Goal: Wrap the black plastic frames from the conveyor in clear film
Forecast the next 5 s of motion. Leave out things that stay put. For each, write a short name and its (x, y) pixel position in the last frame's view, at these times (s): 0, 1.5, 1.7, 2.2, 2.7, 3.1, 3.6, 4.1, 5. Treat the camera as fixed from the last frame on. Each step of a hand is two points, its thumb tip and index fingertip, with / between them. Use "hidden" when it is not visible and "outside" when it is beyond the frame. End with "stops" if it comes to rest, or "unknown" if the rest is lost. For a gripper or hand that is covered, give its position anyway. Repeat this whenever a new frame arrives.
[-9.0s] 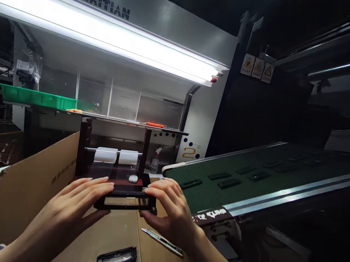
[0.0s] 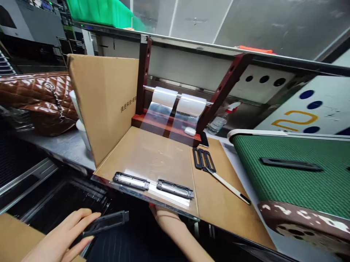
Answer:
black plastic frame: (105, 223) hidden (95, 215) (176, 211) (197, 219) (205, 212) (204, 205) (199, 206) (186, 175)
left hand: (88, 232)/(99, 213) (97, 183)/(98, 181) (88, 214)/(92, 204) (160, 215)/(175, 195) (154, 210)/(168, 189) (159, 201)/(176, 182) (155, 204)/(163, 178) (158, 187)/(175, 183) (170, 149)/(166, 157)

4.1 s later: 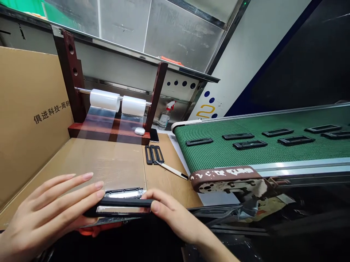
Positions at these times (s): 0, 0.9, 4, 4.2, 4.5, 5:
black plastic frame: (121, 207) (131, 179) (114, 189) stops
black plastic frame: (199, 142) (199, 142) hidden (102, 177) (106, 190) (107, 187)
left hand: (87, 205)/(98, 193) (115, 154)/(117, 164) unknown
right hand: (148, 202)/(140, 209) (141, 184)/(139, 173) (140, 110)/(152, 95) (122, 183)/(133, 164) (126, 195)/(135, 175) (142, 188)/(145, 174)

